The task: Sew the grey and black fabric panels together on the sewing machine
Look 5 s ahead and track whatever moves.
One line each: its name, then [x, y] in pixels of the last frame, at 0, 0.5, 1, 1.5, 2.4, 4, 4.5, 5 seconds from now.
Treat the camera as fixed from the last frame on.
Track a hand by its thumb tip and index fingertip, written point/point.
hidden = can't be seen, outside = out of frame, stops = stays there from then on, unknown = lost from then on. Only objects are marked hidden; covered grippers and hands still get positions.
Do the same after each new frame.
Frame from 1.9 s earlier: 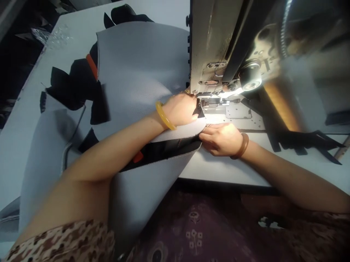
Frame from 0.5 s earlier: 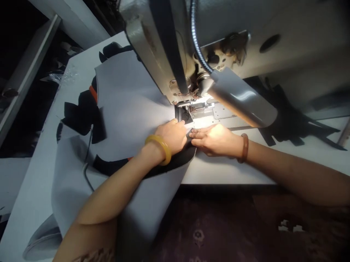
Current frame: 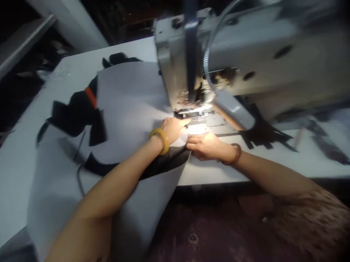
grey and black fabric panels with orange stripe: [112, 142] [117, 139] [121, 136] [109, 145] [109, 150] [111, 141] [108, 145] [105, 150]
blue-handled cutting tool: [327, 136] [329, 144] [330, 149] [341, 135] [182, 128] [182, 122] [181, 125] [182, 129]
right hand: [190, 149]/[190, 150] [297, 140]/[290, 133] [317, 137]/[319, 135] outside [186, 129]/[192, 131] [180, 116]/[177, 121] [183, 118]/[182, 126] [184, 120]/[184, 129]

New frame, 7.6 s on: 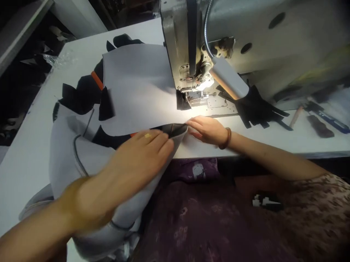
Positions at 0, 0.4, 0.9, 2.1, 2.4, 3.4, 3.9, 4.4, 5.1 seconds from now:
grey and black fabric panels with orange stripe: [118, 127] [127, 123] [130, 119] [126, 122] [129, 120] [123, 116] [123, 112] [122, 119] [128, 113]
left hand: [165, 151]/[170, 149] [176, 112]/[179, 114] [175, 118]/[184, 108] [178, 114]/[185, 111] [178, 114]/[182, 114] [182, 109]/[182, 114] [183, 114]/[178, 118] [186, 129]/[181, 131] [172, 109]/[179, 108]
right hand: [192, 131]/[187, 126] [188, 129]/[187, 131] [188, 128]/[188, 131] [196, 117]/[189, 121] [198, 117]/[193, 123] [193, 117]/[196, 120] [190, 118]/[192, 119] [197, 131]/[197, 134] [192, 124]/[185, 124]

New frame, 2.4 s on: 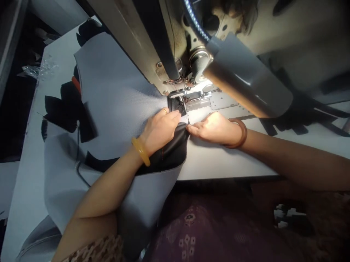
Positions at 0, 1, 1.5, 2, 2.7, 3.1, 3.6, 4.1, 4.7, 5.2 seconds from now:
grey and black fabric panels with orange stripe: [109, 142] [106, 133] [102, 130] [103, 139] [109, 132] [112, 130] [112, 128] [111, 125] [111, 137] [108, 127]
left hand: [173, 122]/[179, 120] [176, 115]/[179, 120] [178, 124]/[173, 127] [184, 142]/[179, 142] [164, 117]/[174, 113] [173, 118]/[179, 114] [176, 117]/[177, 120] [176, 112]/[178, 114] [173, 114]/[174, 114] [180, 120]/[179, 116]
right hand: [198, 124]/[193, 129] [192, 124]/[198, 124] [188, 126]/[191, 125] [199, 143]/[199, 146] [192, 133]/[183, 132] [188, 131]/[182, 129] [191, 135]/[183, 128] [191, 130]/[181, 122] [194, 132]/[188, 132] [192, 129]/[189, 131]

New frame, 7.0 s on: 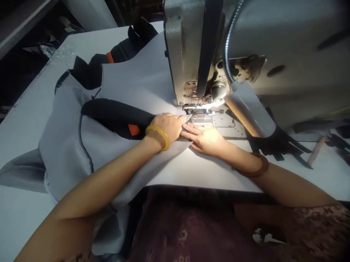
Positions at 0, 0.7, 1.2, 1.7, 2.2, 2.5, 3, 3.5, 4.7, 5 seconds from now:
grey and black fabric panels with orange stripe: [115, 120] [116, 111] [118, 111] [117, 113] [115, 120] [120, 116] [121, 116] [120, 112] stops
left hand: [182, 126]/[184, 120] [182, 123]/[182, 125] [183, 124]/[183, 125] [184, 121]/[182, 123] [176, 128]/[177, 128] [179, 120]/[177, 124] [183, 127]/[182, 129] [182, 122]/[182, 125] stops
right hand: [190, 142]/[180, 132] [192, 136]/[185, 133] [191, 137]/[186, 136] [190, 131]/[186, 130] [189, 140]/[184, 136] [188, 141]/[185, 137] [190, 138]/[188, 139] [188, 136]/[187, 135] stops

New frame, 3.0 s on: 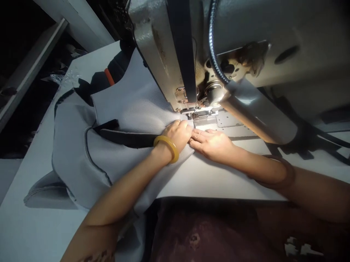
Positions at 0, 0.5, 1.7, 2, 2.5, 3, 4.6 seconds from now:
grey and black fabric panels with orange stripe: [120, 131] [119, 127] [120, 123] [120, 124] [118, 124] [119, 125] [74, 152]
left hand: [186, 132]/[185, 133] [184, 127]/[184, 129] [187, 126]/[185, 130] [188, 126]/[186, 129] [186, 127]/[186, 129] [191, 124]/[189, 127] [134, 236]/[130, 229]
right hand: [194, 144]/[193, 144] [192, 141]/[191, 140] [191, 140]/[191, 138] [191, 138]/[192, 138] [191, 138]/[192, 138] [194, 137]/[190, 136] unknown

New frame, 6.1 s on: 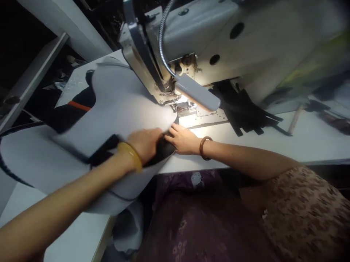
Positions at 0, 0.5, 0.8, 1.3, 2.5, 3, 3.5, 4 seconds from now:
grey and black fabric panels with orange stripe: [104, 138] [97, 145] [107, 146] [102, 142] [101, 137] [107, 133] stops
left hand: [156, 138]/[155, 140] [162, 135]/[167, 133] [168, 128]/[174, 121] [169, 133]/[171, 127] [168, 136]/[171, 132] [174, 135]/[176, 127] [174, 135]/[178, 130] [174, 130]/[176, 128]
right hand: [172, 147]/[165, 138] [176, 143]/[172, 140] [178, 144]/[173, 140] [181, 151]/[174, 143] [174, 147]/[171, 144] [174, 148]/[173, 147] [174, 147]/[172, 146] [175, 141]/[173, 141]

